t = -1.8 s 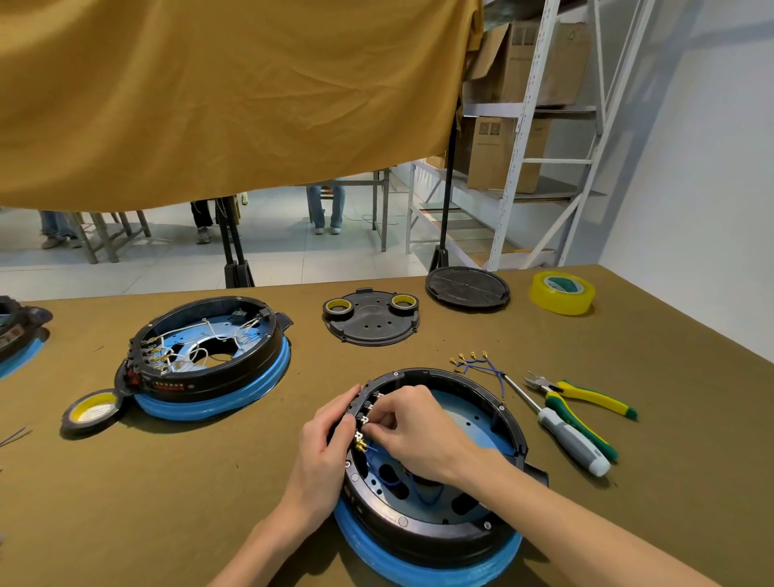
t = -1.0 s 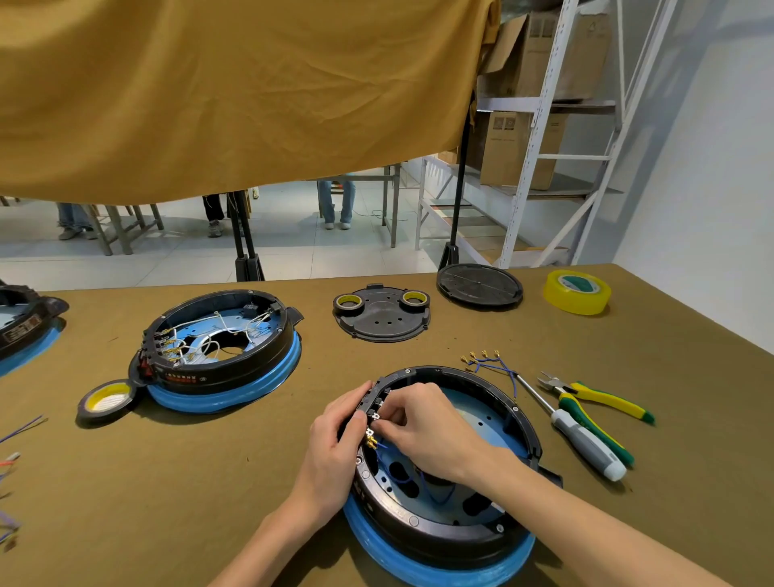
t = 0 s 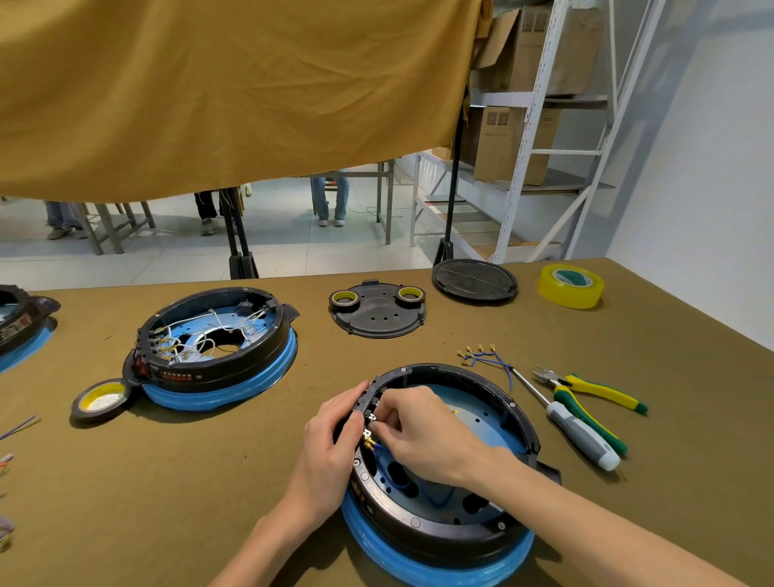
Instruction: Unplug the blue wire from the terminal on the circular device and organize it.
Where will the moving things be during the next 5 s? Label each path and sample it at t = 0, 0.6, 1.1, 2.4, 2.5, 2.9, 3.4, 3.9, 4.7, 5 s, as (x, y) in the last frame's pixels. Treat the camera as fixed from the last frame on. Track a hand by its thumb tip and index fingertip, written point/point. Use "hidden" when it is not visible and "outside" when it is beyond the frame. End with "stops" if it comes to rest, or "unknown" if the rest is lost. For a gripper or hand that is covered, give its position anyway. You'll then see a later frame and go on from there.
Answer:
short blue wire: hidden hidden hidden hidden hidden hidden hidden (389, 439) (400, 424) (486, 357)
right hand: (371, 418)/(377, 426) (369, 421)/(372, 423) (381, 417)/(381, 431) (380, 433)/(380, 434) (378, 433)/(381, 434) (376, 429)/(375, 442) (384, 432)/(382, 436) (386, 433)/(382, 436) (387, 411)/(389, 425) (461, 335)/(463, 344)

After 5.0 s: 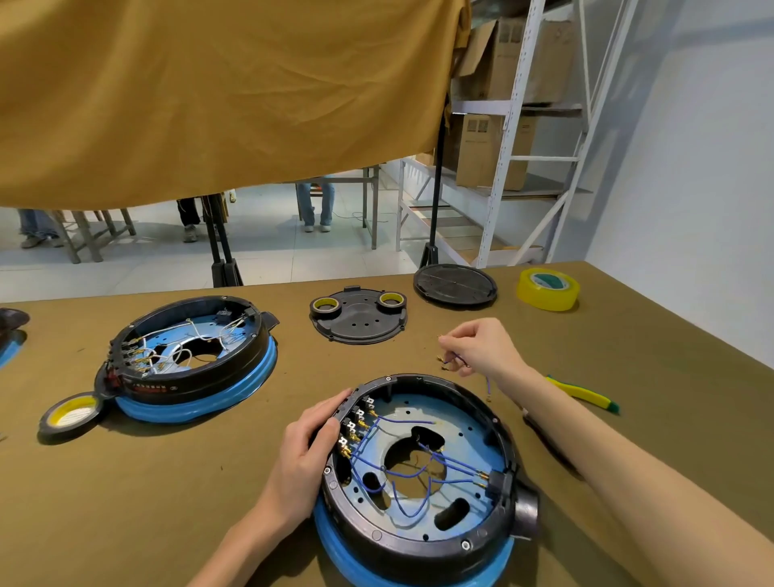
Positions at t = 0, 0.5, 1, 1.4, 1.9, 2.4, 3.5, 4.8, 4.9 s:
short blue wire: hidden hidden (365, 465) (381, 466) (383, 463) (384, 463) (385, 464) (471, 351) (460, 347)
right hand: (439, 340)/(441, 349) (444, 339)/(438, 338) (341, 444)/(354, 457) (350, 445)/(352, 465) (355, 445)/(356, 461) (354, 444)/(356, 462) (359, 448)/(357, 462) (460, 315)/(461, 336) (463, 321)/(463, 334)

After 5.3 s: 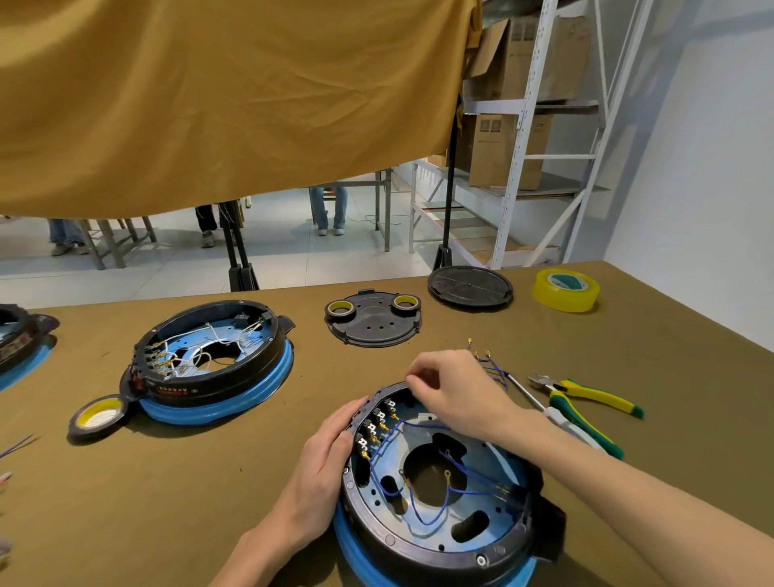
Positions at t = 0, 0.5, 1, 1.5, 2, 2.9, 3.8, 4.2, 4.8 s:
thin blue wire with brass terminals: (421, 425) (409, 435) (406, 434) stops
right hand: (409, 375)/(404, 383) (391, 415)/(399, 429) (389, 416)/(394, 425) (385, 417)/(391, 430) (388, 413)/(389, 425) (391, 412)/(391, 422) (393, 416)/(393, 426) (397, 419)/(397, 431) (388, 424)/(390, 425)

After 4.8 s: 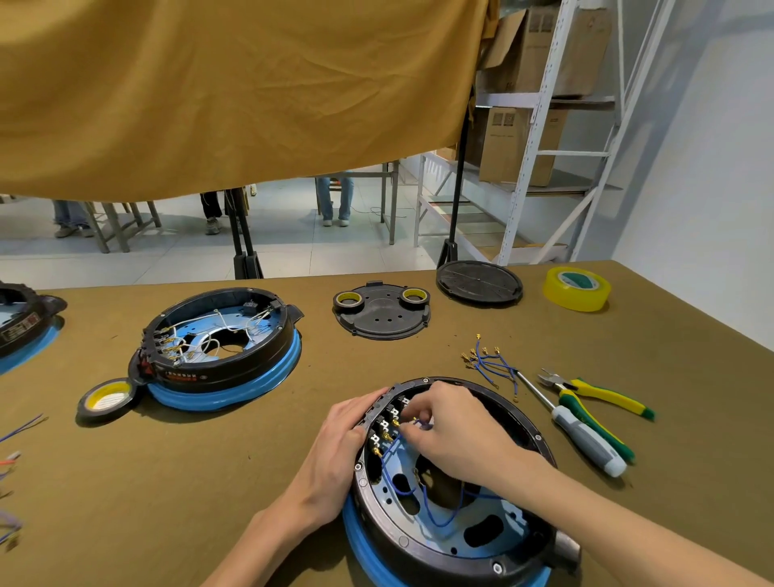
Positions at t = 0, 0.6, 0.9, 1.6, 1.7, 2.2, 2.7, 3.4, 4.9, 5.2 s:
thin blue wire with brass terminals: (414, 424) (411, 423) (409, 423) (411, 423) (411, 422) (413, 423) (414, 429) (402, 436) (393, 450) (394, 458)
right hand: (399, 417)/(400, 419) (387, 419)/(393, 424) (387, 418)/(392, 424) (388, 414)/(394, 420) (390, 413)/(395, 418) (389, 415)/(395, 420) (392, 418)/(396, 410) (380, 429)/(390, 430) (373, 440)/(390, 453) (369, 445)/(382, 453)

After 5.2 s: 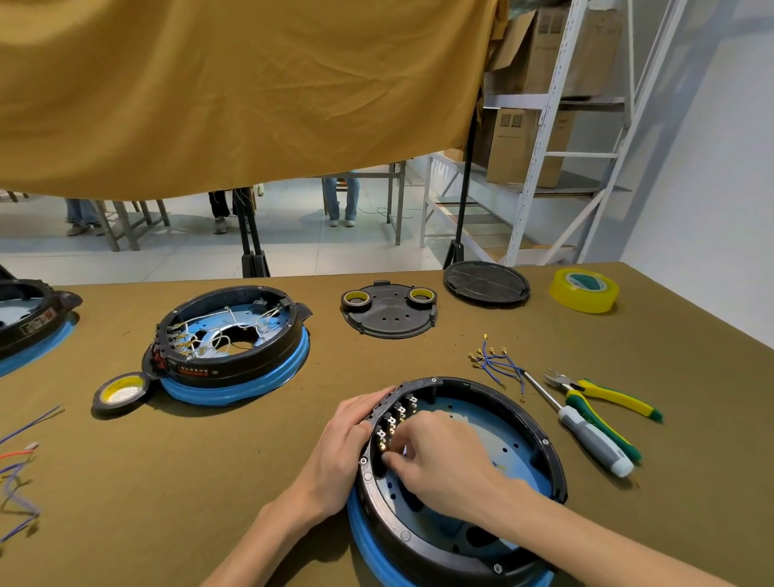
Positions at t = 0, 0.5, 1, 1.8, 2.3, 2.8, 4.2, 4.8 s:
round black and blue device: (460, 483) (459, 489) (458, 489) (431, 469) (425, 465) stops
thin blue wire with brass terminals: (402, 454) (415, 393) (501, 367) hidden hidden hidden hidden hidden
long branched blue wire: (448, 518) (448, 518) (463, 460) (471, 451) (469, 444) stops
left hand: (371, 414)/(391, 386) (383, 416)/(391, 382) (446, 429)/(445, 426) (500, 459)/(497, 452) (493, 443)/(486, 442) (487, 447)/(483, 450) stops
right hand: (377, 441)/(390, 449) (403, 361)/(406, 364) (475, 354)/(464, 354) (454, 357)/(462, 386) (465, 364)/(471, 399) stops

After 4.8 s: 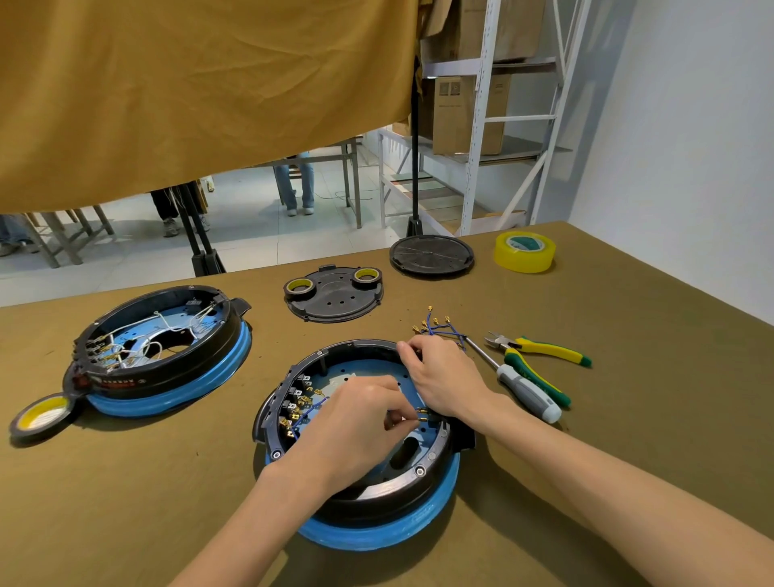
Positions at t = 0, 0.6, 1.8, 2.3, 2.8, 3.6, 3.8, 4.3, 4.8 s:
long branched blue wire: (409, 414) (411, 414) (409, 399) (381, 381) (371, 358) (362, 327) (345, 333) (358, 326) (378, 320)
left hand: (419, 419)/(418, 418) (420, 410)/(405, 415) (423, 401)/(416, 407) (392, 379)/(392, 369) (327, 388)/(331, 376) (338, 335)/(352, 347) (324, 328)/(339, 330) (353, 333)/(366, 335) (376, 342)/(377, 342)
right hand: (399, 339)/(406, 368) (399, 339)/(405, 368) (400, 338)/(411, 370) (388, 356)/(383, 368) (412, 326)/(406, 327) (395, 359)/(394, 364) (416, 357)/(414, 362) (387, 359)/(387, 364) (417, 312)/(420, 293)

